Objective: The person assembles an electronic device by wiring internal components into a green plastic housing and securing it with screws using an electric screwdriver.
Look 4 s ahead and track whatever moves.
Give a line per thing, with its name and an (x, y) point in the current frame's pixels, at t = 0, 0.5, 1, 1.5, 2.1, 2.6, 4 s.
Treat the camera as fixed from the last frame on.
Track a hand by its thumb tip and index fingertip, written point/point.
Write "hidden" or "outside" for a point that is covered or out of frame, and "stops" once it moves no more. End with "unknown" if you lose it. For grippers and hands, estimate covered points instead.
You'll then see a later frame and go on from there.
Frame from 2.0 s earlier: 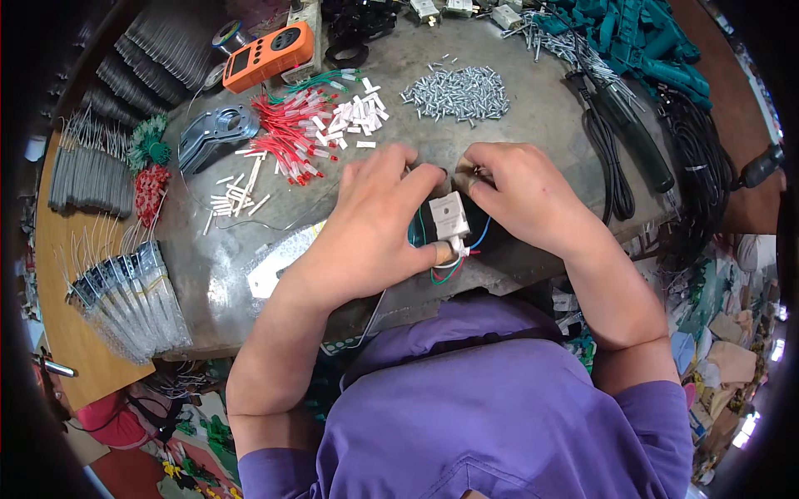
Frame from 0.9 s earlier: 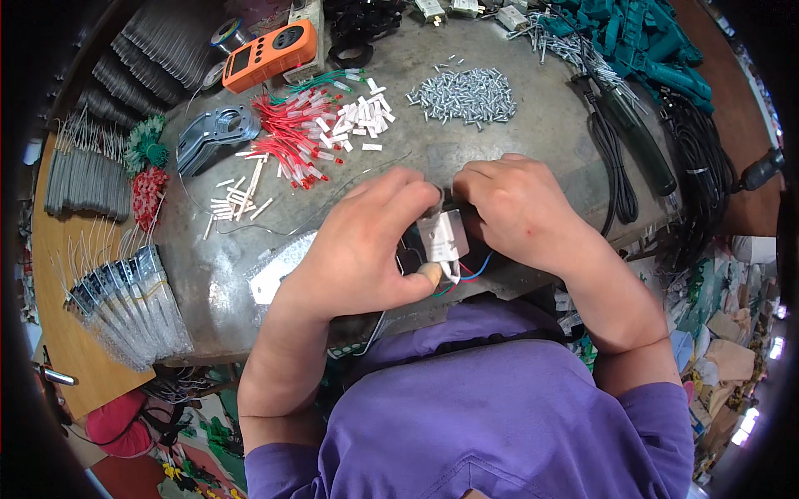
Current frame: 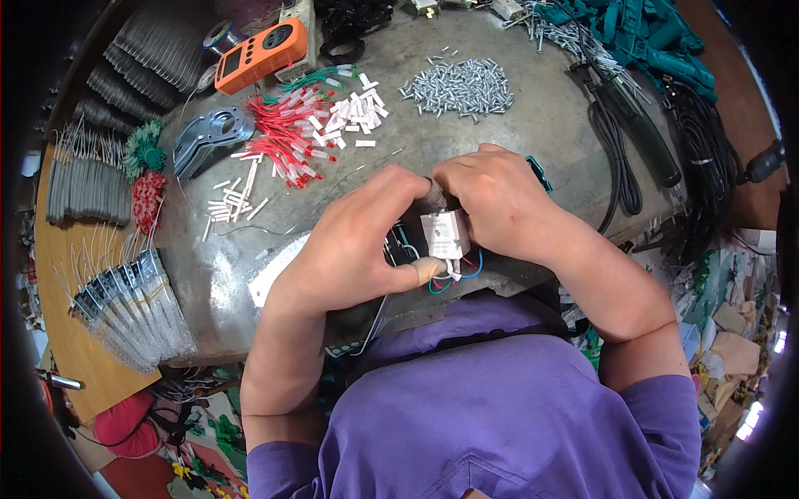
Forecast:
white thermostat block with wires: (444, 235) (449, 232) (418, 189) (410, 191) (411, 187) (417, 200) (420, 222)
teal tool housing with wrapped heating plate: (401, 243) (451, 214) stops
left hand: (423, 263)/(426, 196) (433, 263)/(435, 198) (429, 222)/(393, 168) (423, 222)/(398, 167) (427, 218)/(397, 167) (423, 237)/(404, 173) (413, 250)/(411, 191)
right hand: (454, 209)/(447, 192) (457, 198)/(445, 183) (464, 324)/(456, 310) (455, 287)/(436, 264) (468, 296)/(458, 279) (488, 289)/(480, 273) (485, 294)/(474, 278)

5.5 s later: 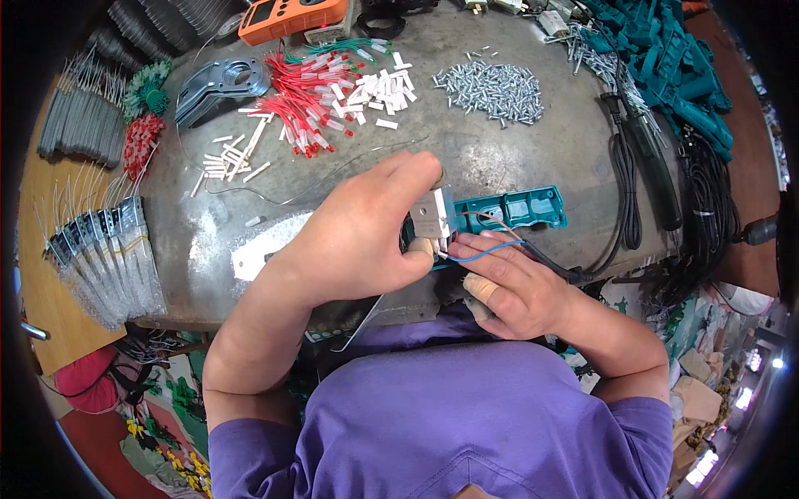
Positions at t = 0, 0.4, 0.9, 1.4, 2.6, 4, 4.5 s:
white thermostat block with wires: (431, 215) (443, 233) (443, 238) (448, 244) (442, 235) (439, 249) (434, 252)
teal tool housing with wrapped heating plate: (459, 221) (459, 221) (459, 221) (459, 221) (459, 221) (459, 221) (469, 240)
left hand: (416, 241)/(426, 185) (421, 250)/(443, 203) (422, 254)/(447, 207) (414, 242)/(435, 192) (408, 236)/(425, 191) (426, 263)/(447, 217) (445, 279)/(458, 227)
right hand: (475, 299)/(470, 282) (477, 298)/(471, 274) (483, 257)/(469, 233) (469, 259)/(459, 222) (464, 258)/(457, 229) (500, 289)/(503, 255) (526, 237)/(514, 212)

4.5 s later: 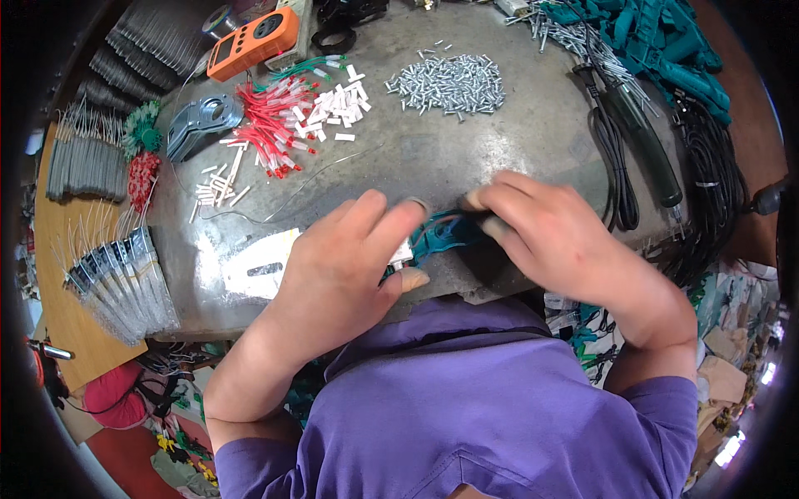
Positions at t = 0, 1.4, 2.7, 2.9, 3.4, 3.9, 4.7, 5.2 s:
white thermostat block with wires: (399, 253) (388, 236) (382, 238) (385, 236) (386, 233) (390, 236) (392, 246) (394, 256)
teal tool housing with wrapped heating plate: (427, 240) (420, 244) (425, 236) (427, 236) (423, 235) (410, 245) (429, 231) (430, 242)
teal plastic housing cover: hidden hidden hidden hidden hidden hidden (632, 18) outside
black power cord: (614, 168) (619, 174) (623, 161) (623, 165) (628, 165) (636, 167) stops
left hand: (415, 278)/(419, 227) (378, 276)/(405, 233) (389, 283)/(401, 237) (393, 283)/(408, 237) (396, 279)/(405, 237) (403, 281)/(404, 246) (408, 283)/(409, 240) (408, 291)/(409, 247)
right hand: (498, 230)/(480, 206) (476, 233)/(456, 222) (548, 226)/(547, 215) (546, 225)/(542, 217) (493, 246)/(481, 232) (429, 241)/(429, 211) (628, 31)/(625, 28) (641, 14)/outside

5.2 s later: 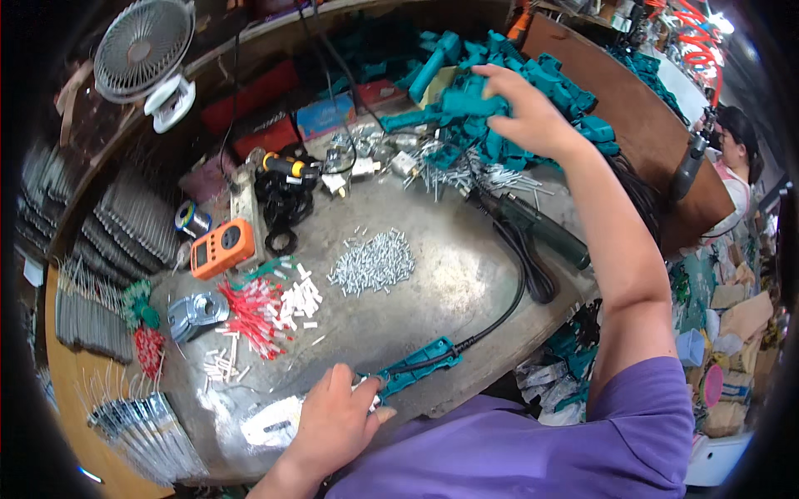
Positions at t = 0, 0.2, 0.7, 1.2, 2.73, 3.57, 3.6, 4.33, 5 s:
teal tool housing with wrapped heating plate: (393, 378) (396, 371) (387, 375) (384, 376) (385, 388) (371, 389) stops
teal plastic housing cover: (469, 110) (529, 224) (528, 303) (485, 351) (394, 368) stops
left hand: (386, 417)/(376, 387) (386, 412)/(381, 382) (384, 411)/(380, 379) (382, 410)/(379, 378) (388, 407)/(369, 355) (341, 277)/(331, 252) (342, 276)/(333, 252) (352, 340)/(338, 304) (372, 416)/(365, 402)
right hand: (499, 118)/(493, 102) (608, 235)/(531, 178) (496, 341)/(475, 318) (439, 363)/(430, 330) (409, 354)/(404, 340) (379, 281)/(361, 268) (377, 281)/(360, 269) (415, 398)/(396, 394) (463, 317)/(447, 302)

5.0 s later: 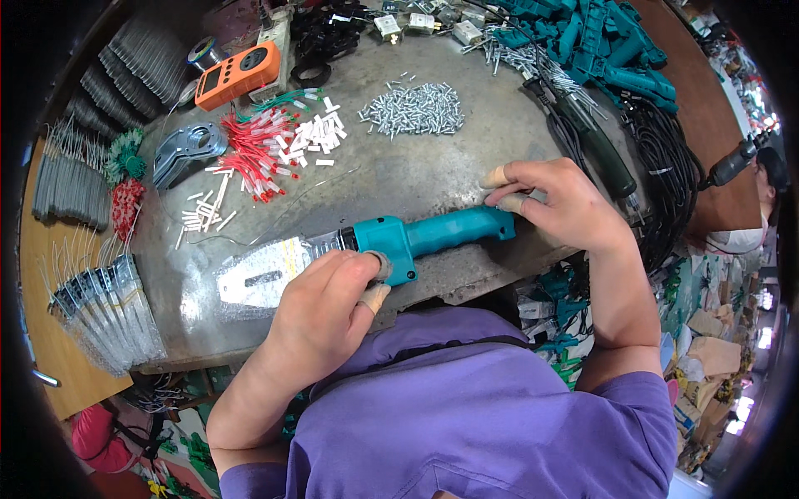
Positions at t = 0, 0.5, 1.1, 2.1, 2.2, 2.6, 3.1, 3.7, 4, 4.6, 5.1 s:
dark green electric screwdriver: (603, 151) (603, 151) (603, 151) (603, 151) (603, 151) (603, 151) (603, 151) (603, 151) (612, 124) (662, 190) (646, 210)
long silver screw: hidden hidden hidden hidden hidden (499, 175) (431, 254) (424, 252) stops
long silver screw: hidden hidden hidden hidden hidden (432, 182) (433, 195) (436, 196) (448, 202) hidden hidden
left hand: (379, 294)/(378, 271) (360, 163)/(355, 126) (367, 174)/(374, 131) (380, 238)/(378, 184) (386, 191)/(370, 134) (434, 186)/(434, 137) (423, 207)/(428, 171) (425, 207)/(428, 178) (436, 208)/(439, 186) (434, 219)/(440, 192) (437, 229)/(429, 203)
right hand: (509, 198)/(496, 175) (456, 139)/(443, 121) (510, 240)/(499, 214) (477, 65)/(472, 54) (449, 81)/(447, 65) (485, 196)/(481, 185) (450, 277)/(455, 261) (551, 175)/(557, 148) (610, 153)/(632, 125) (652, 229)/(654, 115) (578, 229)/(599, 154)

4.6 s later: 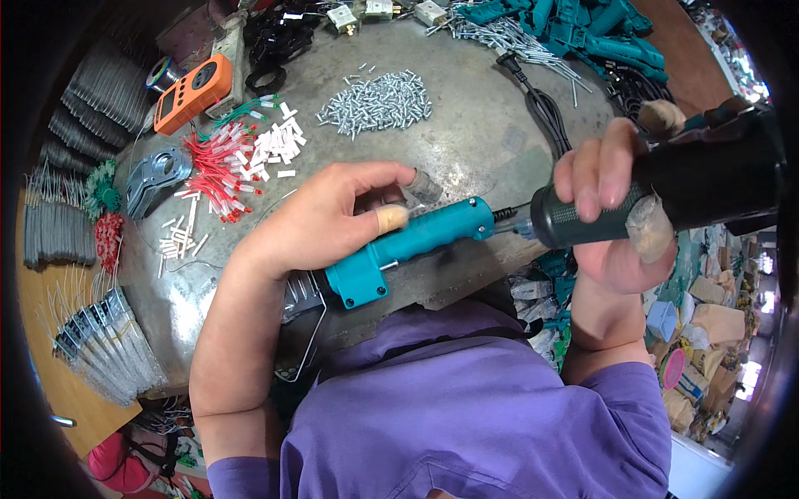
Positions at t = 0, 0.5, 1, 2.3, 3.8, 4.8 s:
teal plastic housing cover: (399, 245) (399, 245) (397, 242) (399, 237) (369, 258) (397, 244)
dark green electric screwdriver: (662, 187) (639, 211) (617, 191) (597, 140) outside (578, 121)
left hand: (404, 222)/(409, 191) (408, 233)/(398, 205) (365, 311)/(388, 253) (372, 311)/(394, 255) (383, 284)/(397, 242) (397, 288)/(428, 249)
right hand: (649, 236)/(649, 92) (556, 242)/(581, 143) (558, 243)/(565, 153) (569, 187)/(558, 103) (340, 447)/(280, 331) (688, 141)/(572, 27)

